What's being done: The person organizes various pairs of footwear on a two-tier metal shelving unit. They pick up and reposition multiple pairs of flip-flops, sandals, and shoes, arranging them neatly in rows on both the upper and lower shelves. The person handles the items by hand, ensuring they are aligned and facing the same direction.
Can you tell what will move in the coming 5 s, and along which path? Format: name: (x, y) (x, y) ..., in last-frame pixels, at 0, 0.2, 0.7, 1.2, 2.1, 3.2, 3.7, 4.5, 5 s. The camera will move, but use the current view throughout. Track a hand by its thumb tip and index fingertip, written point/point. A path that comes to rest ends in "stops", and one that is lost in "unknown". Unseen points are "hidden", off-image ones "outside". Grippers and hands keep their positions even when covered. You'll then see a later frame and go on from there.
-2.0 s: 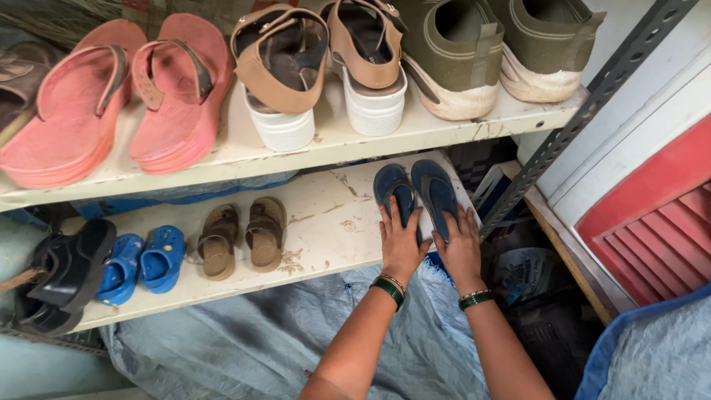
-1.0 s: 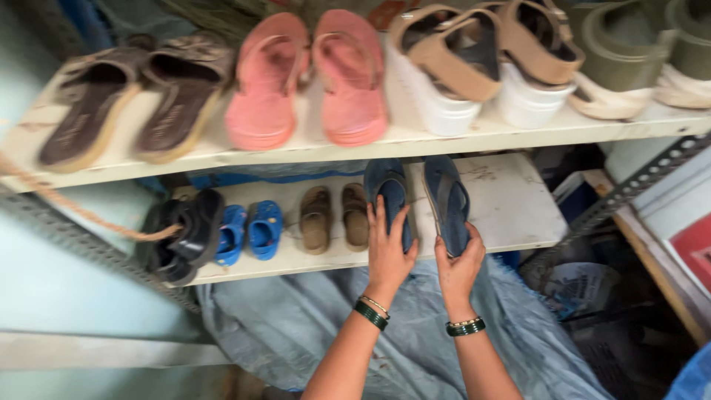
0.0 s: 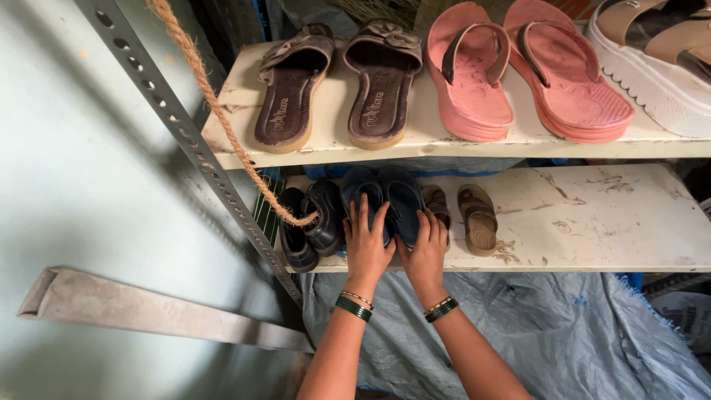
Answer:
small brown sandal (left foot): (437, 209) (437, 209) (437, 209) (438, 214) (506, 229) (644, 219) (648, 219) (644, 218) (641, 218)
small brown sandal (right foot): (478, 219) (478, 219) (478, 219) (489, 224) (551, 235) (702, 222) (691, 218) (685, 218) (684, 216)
left hand: (396, 237)/(386, 202) (400, 242)/(389, 202) (467, 258)/(460, 233) (456, 244)/(441, 221) (529, 256)/(483, 235) (650, 250)/(614, 218) (665, 256)/(627, 214) (653, 259)/(630, 215) (653, 262)/(622, 213)
right hand: (398, 237)/(421, 210) (410, 238)/(435, 212) (467, 247)/(498, 223) (487, 255)/(516, 229) (548, 266)/(586, 237) (681, 251)/(707, 248) (670, 245)/(699, 238) (667, 246)/(694, 241) (665, 246)/(701, 239)

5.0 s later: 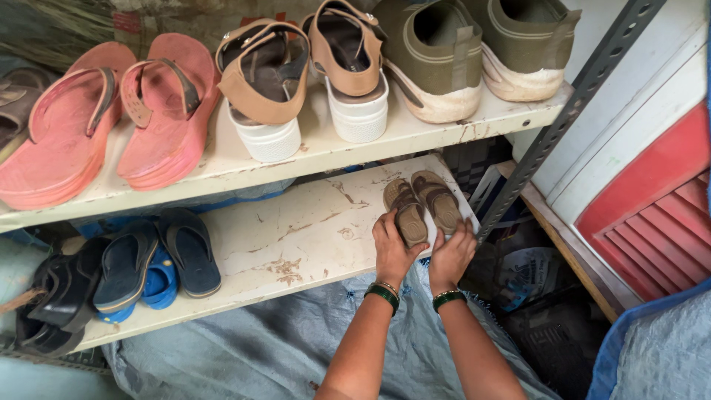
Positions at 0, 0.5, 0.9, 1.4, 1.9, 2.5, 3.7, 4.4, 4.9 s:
navy flip-flop (left foot): (127, 267) (127, 267) (127, 267) (127, 267) (127, 262) (188, 247) (322, 226) (325, 226) (325, 233)
navy flip-flop (right foot): (191, 253) (191, 253) (191, 253) (191, 253) (208, 248) (286, 230) (366, 219) stops
left hand: (427, 248)/(394, 209) (410, 259)/(375, 218) (329, 266)/(295, 226) (190, 289)/(155, 260) (175, 278)/(130, 258) (218, 280)/(181, 261) (349, 254)/(331, 242) (352, 259)/(333, 240) (306, 264)/(275, 244)
right hand: (439, 230)/(459, 219) (415, 250)/(439, 237) (337, 256)/(364, 233) (213, 275)/(228, 244) (216, 275)/(241, 242) (284, 266)/(319, 245) (364, 250)/(393, 226) (360, 252)/(393, 228) (314, 257)/(344, 233)

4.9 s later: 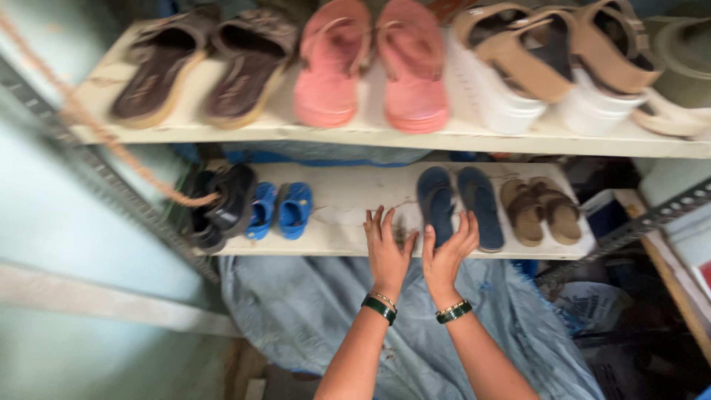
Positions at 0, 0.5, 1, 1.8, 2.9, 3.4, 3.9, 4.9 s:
blue child's clog (left foot): (260, 211) (260, 211) (266, 213) (337, 200) (365, 204) (370, 208) stops
blue child's clog (right foot): (294, 210) (294, 210) (303, 213) (390, 209) (395, 208) stops
black lace-up shoe (left foot): (203, 213) (203, 213) (203, 213) (203, 213) (203, 213) (203, 213) (197, 217) (286, 203)
black lace-up shoe (right foot): (231, 199) (231, 199) (231, 199) (231, 199) (231, 199) (231, 199) (238, 215) (318, 208)
left hand: (415, 233)/(391, 209) (282, 239)/(258, 224) (273, 245)/(274, 237) (348, 226)/(342, 220) (380, 231)/(374, 222) (347, 227)/(340, 206) (231, 245)/(202, 229) (296, 235)/(291, 226)
right hand: (428, 228)/(463, 212) (300, 239)/(313, 207) (298, 243)/(305, 225) (382, 238)/(392, 226) (391, 237)/(401, 222) (363, 227)/(378, 206) (258, 253)/(261, 221) (323, 243)/(332, 230)

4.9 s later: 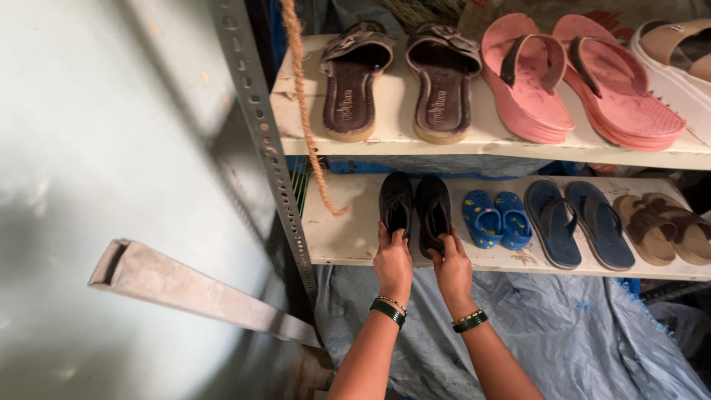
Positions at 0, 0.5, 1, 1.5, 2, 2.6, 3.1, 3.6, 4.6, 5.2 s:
small brown sandal (left foot): (643, 229) (643, 229) (643, 229) (643, 229) (643, 229) (647, 228) (666, 225) (594, 213) (454, 205) (454, 212)
small brown sandal (right foot): (680, 227) (680, 227) (680, 227) (680, 227) (680, 227) (688, 233) (700, 234) (642, 215) (489, 206) (493, 213)
black lace-up shoe (right foot): (433, 213) (431, 211) (443, 228) stops
left hand: (405, 238)/(400, 229) (406, 240)/(400, 228) (423, 247)/(422, 222) (563, 266)/(571, 241) (643, 274)/(645, 242) (659, 273)/(654, 220) (671, 270)/(689, 223) (603, 254)/(597, 203) (471, 249)/(475, 195) (571, 255)/(576, 214)
right hand: (433, 249)/(443, 236) (429, 247)/(440, 232) (442, 260)/(458, 230) (565, 264)/(584, 238) (652, 273)/(681, 251) (669, 258)/outside (684, 266)/outside (633, 247)/(670, 245) (486, 237)/(518, 217) (570, 249)/(604, 233)

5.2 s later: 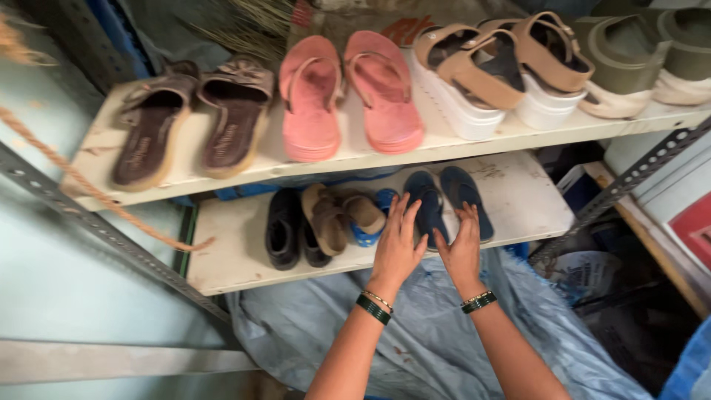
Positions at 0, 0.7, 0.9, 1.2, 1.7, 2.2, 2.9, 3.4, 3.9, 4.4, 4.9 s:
navy flip-flop (left foot): (424, 207) (428, 198) (428, 198) (464, 194) (496, 196) (501, 193) (498, 202) stops
navy flip-flop (right foot): (465, 202) (464, 195) (468, 196) (512, 189) (533, 191) stops
small brown sandal (right foot): (361, 212) (361, 212) (361, 212) (361, 212) (361, 212) (361, 212) (361, 212) (365, 213) (357, 212) (355, 210) (357, 197)
left hand: (425, 237)/(415, 200) (454, 230)/(424, 201) (452, 228)/(421, 200) (485, 221)/(453, 199) (521, 226)/(492, 202) (530, 226)/(500, 201) (432, 226)/(412, 201) (361, 247)/(326, 216) (343, 246)/(316, 217) (383, 244)/(383, 218) (373, 235)/(370, 238)
right hand: (435, 230)/(457, 210) (460, 229)/(488, 199) (468, 227)/(499, 198) (506, 221)/(541, 200) (528, 222)/(563, 199) (527, 223)/(569, 199) (441, 226)/(465, 197) (365, 240)/(384, 202) (360, 232)/(378, 205) (390, 243)/(397, 213) (391, 243)/(394, 225)

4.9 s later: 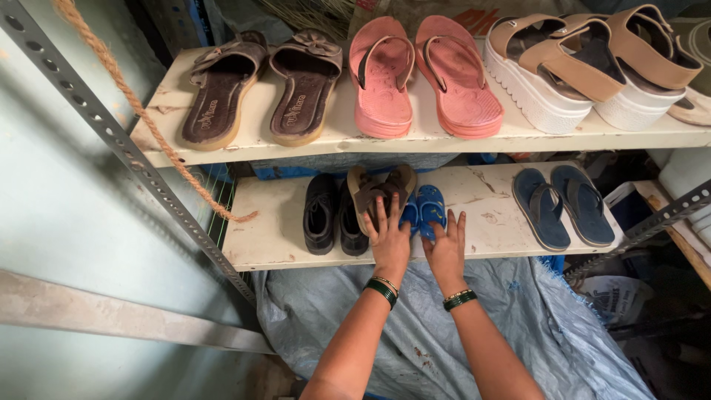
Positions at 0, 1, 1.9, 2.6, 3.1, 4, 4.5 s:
blue child's clog (right foot): (431, 211) (445, 217) stops
black lace-up shoe (left foot): (321, 213) (321, 213) (318, 215) (297, 213) (408, 197) (478, 205) (450, 214)
black lace-up shoe (right foot): (352, 226) (352, 226) (348, 215) (341, 200) (469, 199) (520, 206) (489, 212)
left hand: (408, 229)/(404, 232) (374, 230)/(367, 207) (328, 244)/(324, 234) (315, 246)/(312, 236) (424, 240)/(424, 229) (489, 238)/(488, 230) (460, 244)/(458, 235)
right hand: (425, 239)/(431, 221) (399, 231)/(408, 208) (352, 253)/(349, 235) (354, 243)/(353, 231) (472, 243)/(473, 232) (526, 246)/(523, 233) (501, 249)/(498, 236)

